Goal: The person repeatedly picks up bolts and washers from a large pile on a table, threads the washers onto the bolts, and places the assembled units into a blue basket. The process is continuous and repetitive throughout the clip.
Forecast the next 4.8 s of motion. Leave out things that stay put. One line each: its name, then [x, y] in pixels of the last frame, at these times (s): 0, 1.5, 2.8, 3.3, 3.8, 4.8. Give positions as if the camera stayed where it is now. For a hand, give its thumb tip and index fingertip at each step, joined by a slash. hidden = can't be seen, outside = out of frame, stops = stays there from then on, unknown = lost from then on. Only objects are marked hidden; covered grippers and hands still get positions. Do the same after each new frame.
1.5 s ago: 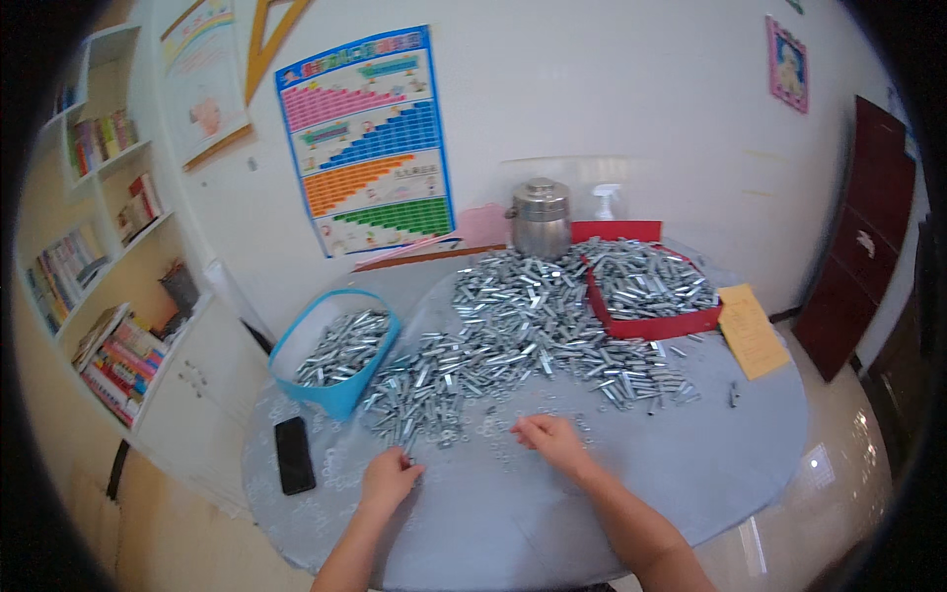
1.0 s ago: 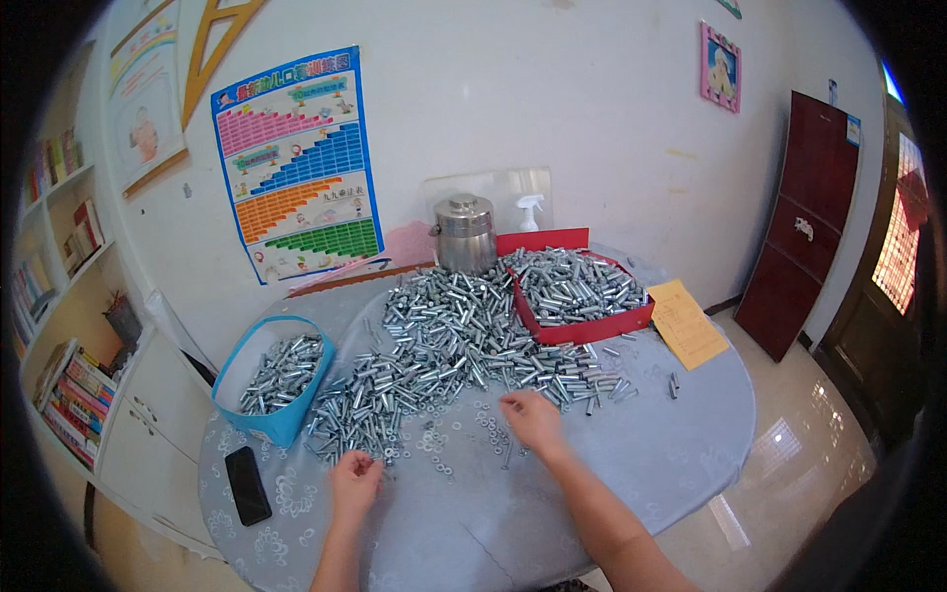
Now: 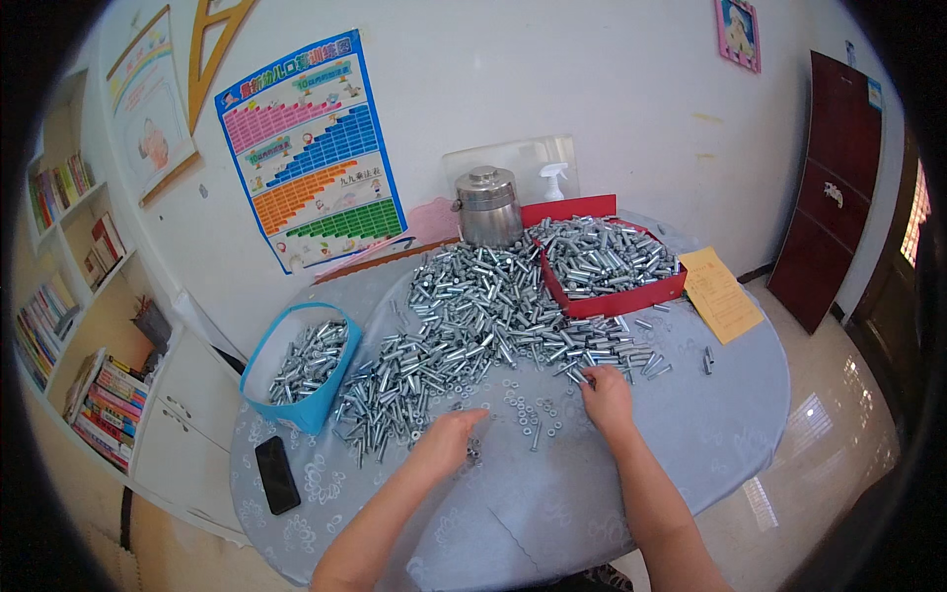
silver metal sleeve: [587, 379] [484, 447] hidden hidden hidden hidden
left hand: [462, 438]/[483, 412] [453, 446]/[466, 450] [459, 450]/[467, 458] [464, 452]/[471, 458] [462, 449]/[470, 457] [450, 448]/[455, 445]
right hand: [586, 385]/[588, 376] [491, 452]/[491, 440] [525, 417]/[526, 414] [485, 454]/[483, 445] [481, 459]/[474, 450] [486, 462]/[491, 458]

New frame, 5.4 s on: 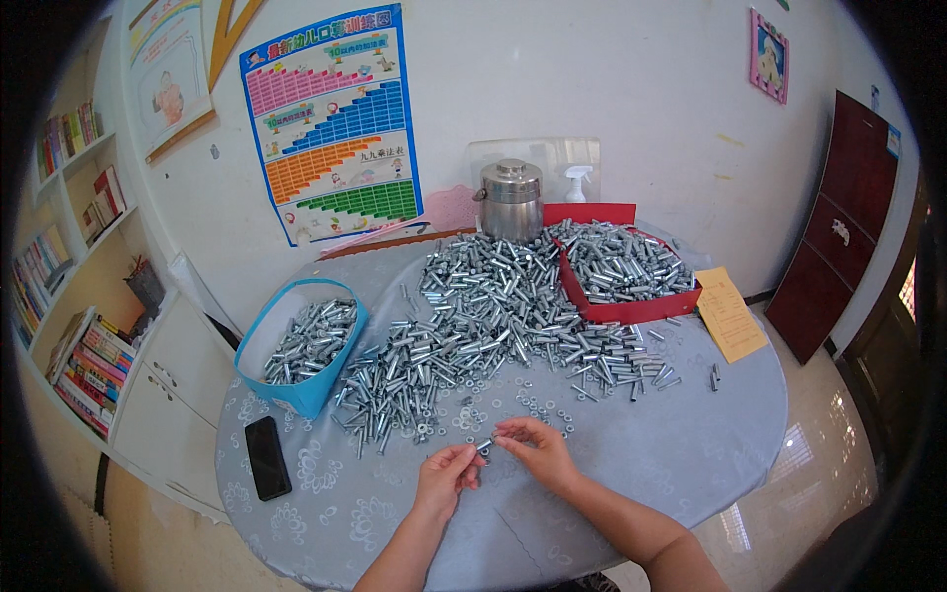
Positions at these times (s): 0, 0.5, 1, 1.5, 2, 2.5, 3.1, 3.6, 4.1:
small silver nut: hidden hidden [491, 451] [492, 436] [495, 442] [493, 439] [491, 438] [493, 441] [484, 433]
right hand: [502, 440]/[499, 429] [506, 438]/[497, 436] [495, 455]/[496, 446] [497, 445]/[495, 432] [502, 446]/[501, 436] [508, 433]/[501, 446] [511, 433]/[498, 440] [501, 439]/[497, 440] [552, 401]/[556, 401]

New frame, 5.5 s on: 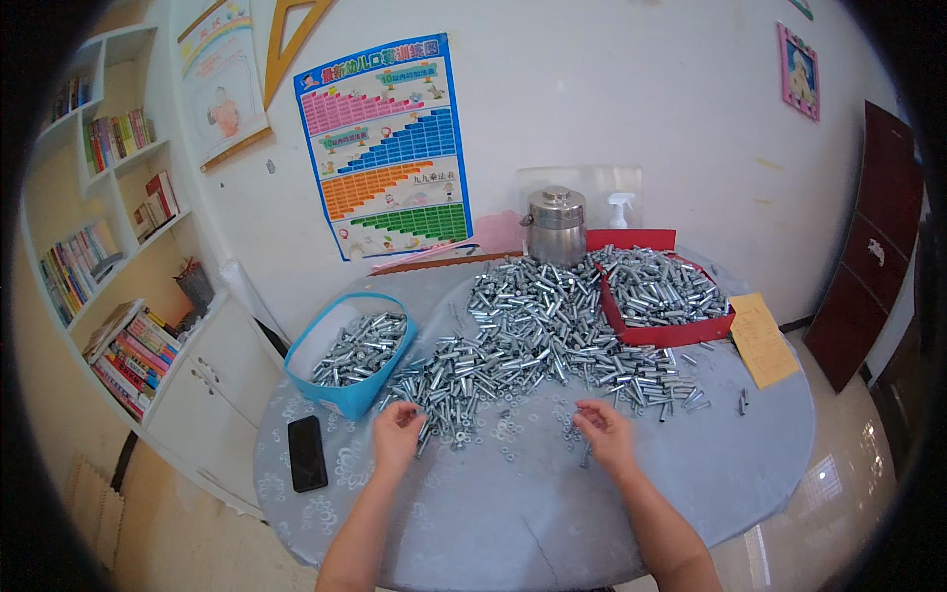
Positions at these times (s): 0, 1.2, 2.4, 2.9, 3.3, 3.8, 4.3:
silver bolt: hidden [479, 460] [500, 458] [493, 449] [502, 454] [512, 460] [513, 459]
left hand: [422, 418]/[419, 410] [500, 462]/[489, 443] [485, 456]/[490, 457] [480, 454]/[485, 455] [486, 457]/[491, 458] [494, 462]/[497, 464] [494, 461]/[497, 465]
right hand: [576, 421]/[580, 405] [587, 419]/[589, 410] [524, 461]/[520, 451] [527, 469]/[528, 461] [529, 459]/[532, 455] [533, 453]/[531, 450] [537, 452]/[536, 439]

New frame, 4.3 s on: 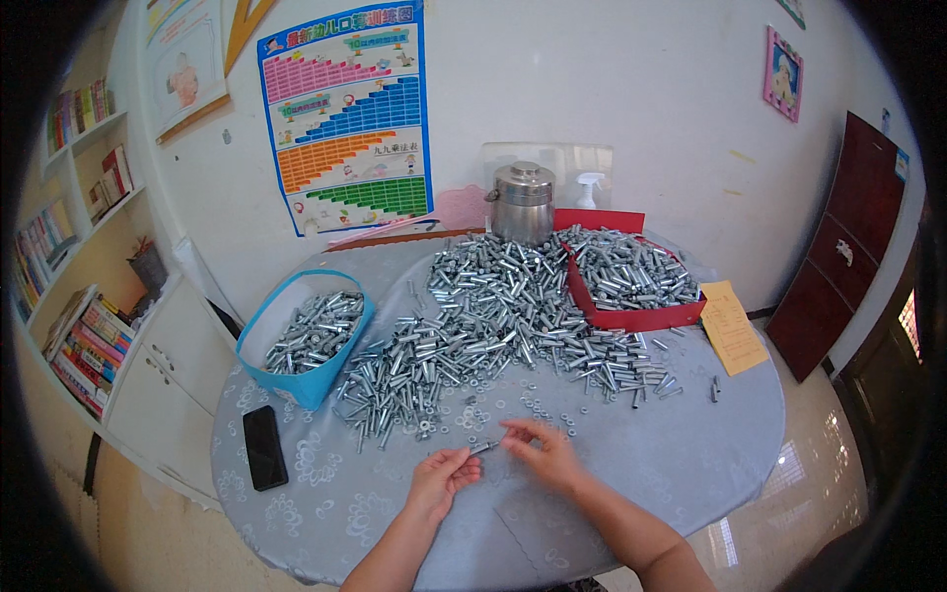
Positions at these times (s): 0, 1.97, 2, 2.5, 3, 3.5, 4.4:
silver bolt: [482, 448] [480, 445] [480, 445] [400, 420] hidden hidden hidden
silver bolt: hidden hidden hidden hidden hidden [378, 441] [464, 446]
left hand: [462, 452]/[466, 455] [460, 449]/[462, 450] [460, 449]/[462, 450] [391, 415]/[390, 417] [356, 380]/[355, 374] [385, 446]/[378, 447] [467, 449]/[466, 449]
right hand: [509, 442]/[507, 427] [511, 439]/[500, 446] [512, 439]/[500, 446] [534, 418]/[520, 435] [562, 393]/[544, 411] [576, 394]/[576, 392] [576, 399]/[571, 381]

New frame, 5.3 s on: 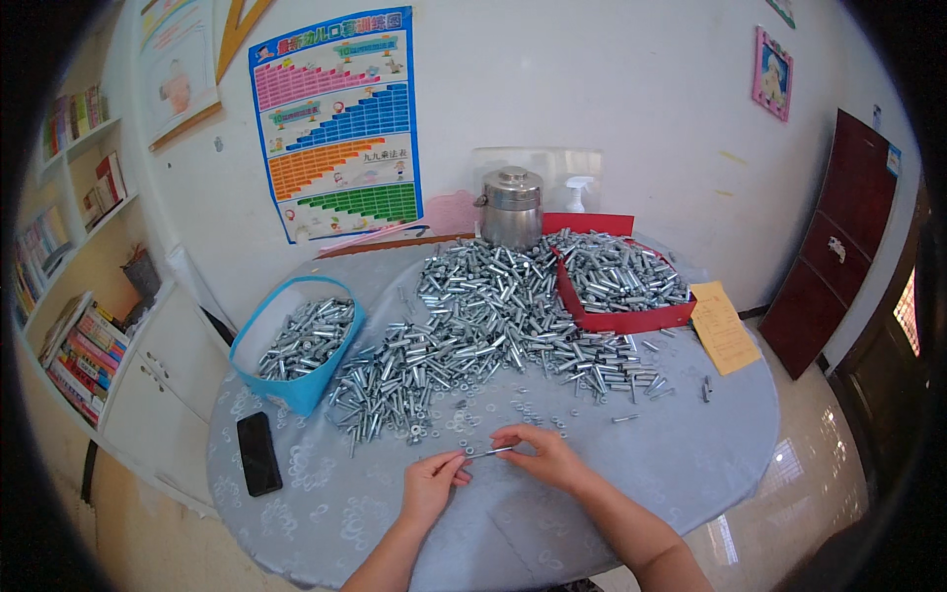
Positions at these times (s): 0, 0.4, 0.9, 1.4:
silver metal sleeve: [502, 448] [495, 453] [482, 454] [479, 455]
thin silver bolt: [624, 419] [624, 419] [624, 419] [590, 400]
right hand: [504, 457]/[496, 436] [498, 459]/[492, 440] [572, 402]/[575, 394] [587, 404]/[593, 397]

